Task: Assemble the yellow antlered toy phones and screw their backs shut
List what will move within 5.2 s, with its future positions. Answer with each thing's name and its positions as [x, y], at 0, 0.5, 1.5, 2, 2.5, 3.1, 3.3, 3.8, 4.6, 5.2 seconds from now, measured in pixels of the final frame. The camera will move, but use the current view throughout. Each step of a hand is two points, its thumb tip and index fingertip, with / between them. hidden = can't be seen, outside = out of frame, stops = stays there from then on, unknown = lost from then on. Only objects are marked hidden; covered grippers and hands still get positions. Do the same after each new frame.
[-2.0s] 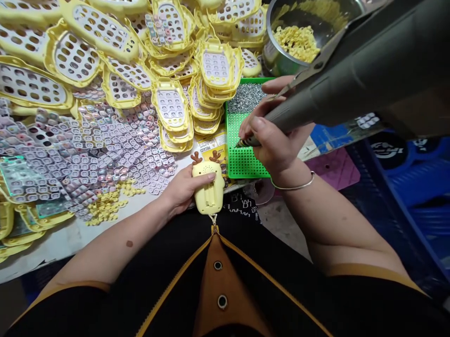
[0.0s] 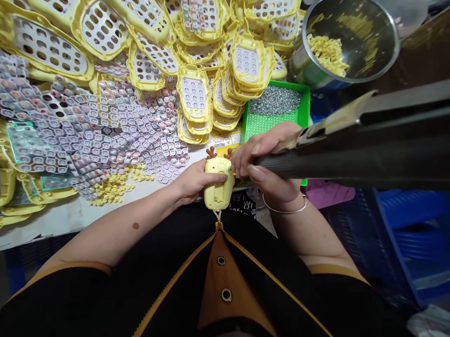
grey electric screwdriver: [352, 150] [401, 138] [393, 120] [351, 151] [350, 145] [415, 131] [409, 117] [397, 103] [367, 203] [360, 219]
yellow antlered toy phone: [219, 182] [217, 183] [218, 181] [218, 183] [217, 184] [215, 177] [217, 173] [216, 169] stops
left hand: [232, 181]/[231, 167] [231, 177]/[229, 167] [230, 181]/[229, 170] [229, 183]/[228, 173] [229, 185]/[226, 176] [224, 174]/[225, 161] [226, 171]/[225, 157] [225, 162]/[221, 152] [224, 159]/[223, 152] [228, 161]/[224, 155]
right hand: [243, 175]/[256, 154] [339, 152]/[371, 107] [314, 132]/[334, 104] [255, 173]/[275, 136] [228, 177]/[242, 167] [343, 145]/[365, 117] [306, 132]/[321, 108] [288, 128]/[300, 107] [274, 220]/[288, 205] [250, 212]/[268, 206]

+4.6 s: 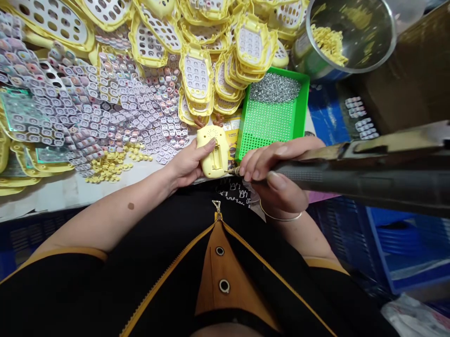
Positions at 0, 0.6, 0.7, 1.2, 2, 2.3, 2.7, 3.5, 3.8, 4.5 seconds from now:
grey electric screwdriver: [352, 170] [341, 184] [342, 187] [372, 142] [363, 124] [330, 189] [314, 208] [319, 191] stops
yellow antlered toy phone: [213, 151] [215, 150] [215, 151] [217, 152] [217, 152] [217, 153] [217, 154] [204, 160] [163, 181] [58, 242]
left hand: [221, 139]/[221, 135] [225, 142]/[222, 138] [226, 142]/[222, 138] [228, 157]/[222, 140] [223, 142]/[222, 138] [224, 144]/[224, 142] [224, 146]/[223, 139] [211, 163]/[213, 155] [149, 206]/[168, 176] [49, 263]/[62, 229]
right hand: [267, 180]/[280, 164] [245, 178]/[262, 167] [241, 181]/[257, 173] [321, 145]/[350, 110] [320, 120]/[341, 94] [248, 197]/[241, 168] [221, 198]/[221, 178] unknown

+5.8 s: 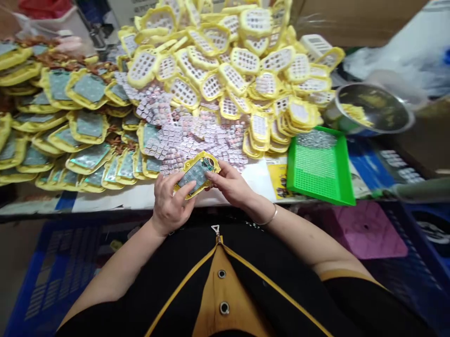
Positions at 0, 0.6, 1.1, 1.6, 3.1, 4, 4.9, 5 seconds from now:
yellow back shell with circuit board, no antlers: [198, 174] [224, 183] [157, 196] [137, 198] [140, 195] [191, 180] [179, 179] [165, 195]
left hand: [193, 196]/[193, 183] [209, 169]/[236, 183] [147, 192]/[183, 186] [139, 205]/[171, 189] [139, 204]/[172, 182] [180, 184]/[197, 163] [167, 191]/[157, 173] [168, 192]/[159, 176]
right hand: [205, 175]/[203, 169] [230, 181]/[226, 175] [182, 159]/[184, 156] [145, 168]/[141, 160] [154, 163]/[149, 154] [226, 171]/[222, 174] [197, 187]/[203, 190] [184, 196]/[194, 201]

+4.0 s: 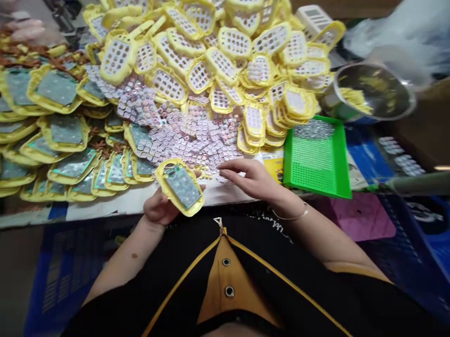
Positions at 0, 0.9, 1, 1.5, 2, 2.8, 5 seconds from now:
yellow back shell with circuit board, no antlers: [180, 186] [182, 181] [169, 198] [147, 208] [218, 132] [206, 83] [207, 88]
left hand: [168, 193]/[187, 165] [158, 198]/[147, 177] [158, 198]/[150, 179] [133, 210]/[145, 198] [177, 186]/[178, 177] [198, 185]/[198, 174] unknown
right hand: [217, 173]/[214, 175] [188, 191]/[196, 192] [176, 201]/[187, 203] [156, 210]/[166, 210] [228, 139]/[226, 143] [205, 98]/[207, 91] [151, 152]/[147, 157]

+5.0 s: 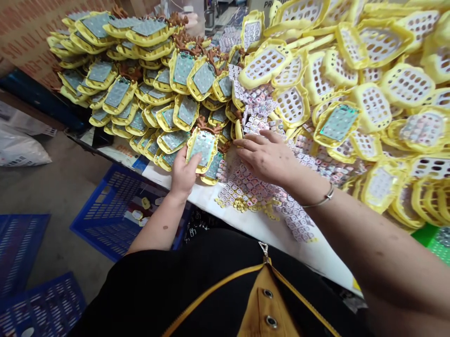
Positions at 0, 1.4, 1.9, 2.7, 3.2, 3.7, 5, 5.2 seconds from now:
antlered yellow back shell with circuit board: hidden [311, 211] [318, 214] [281, 199] [311, 213] [321, 256] [321, 257] [337, 249]
yellow front shell with keypad: [380, 185] [386, 176] [332, 195] [305, 206] [314, 210] [323, 210] [335, 219] [330, 217]
right hand: [241, 156]/[232, 157] [386, 201]/[374, 199] [358, 237]/[338, 227] [352, 228]/[342, 215] [358, 228]/[315, 203] [366, 228]/[327, 206] [391, 252]/[335, 218] [384, 251]/[330, 210]

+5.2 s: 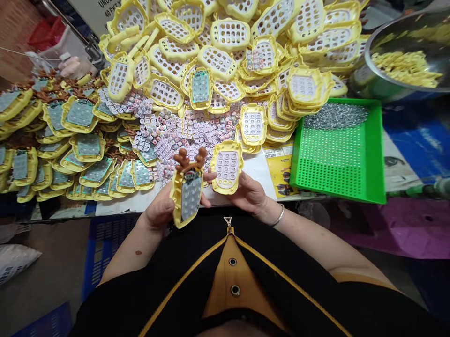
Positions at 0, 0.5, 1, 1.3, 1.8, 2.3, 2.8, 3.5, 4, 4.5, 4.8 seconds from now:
antlered yellow back shell with circuit board: [188, 196] [212, 162] [219, 164] [221, 165] [218, 163] [221, 175] [219, 177] [228, 168] [232, 168] [221, 184] [225, 182]
yellow front shell with keypad: [226, 167] [228, 165] [227, 168] [226, 170] [225, 168] [228, 177] [223, 182] [228, 172] [232, 171] [221, 186] [225, 184]
left hand: [176, 199]/[203, 173] [230, 179]/[212, 151] [238, 182]/[217, 153] [237, 172]/[226, 152] [234, 162]/[218, 149] [226, 168]/[225, 156] [224, 170]/[220, 162] [231, 172]/[229, 153] [225, 171]/[229, 158] [229, 189]/[234, 176] [232, 188]/[236, 174]
right hand: [239, 174]/[220, 163] [224, 183]/[216, 163] [221, 187]/[215, 165] [217, 191]/[217, 164] [218, 191]/[216, 163] [225, 200]/[213, 172] [223, 181]/[217, 178] [232, 176]/[229, 162] [231, 177]/[232, 159] [226, 183]/[223, 180] [235, 176]/[234, 176]

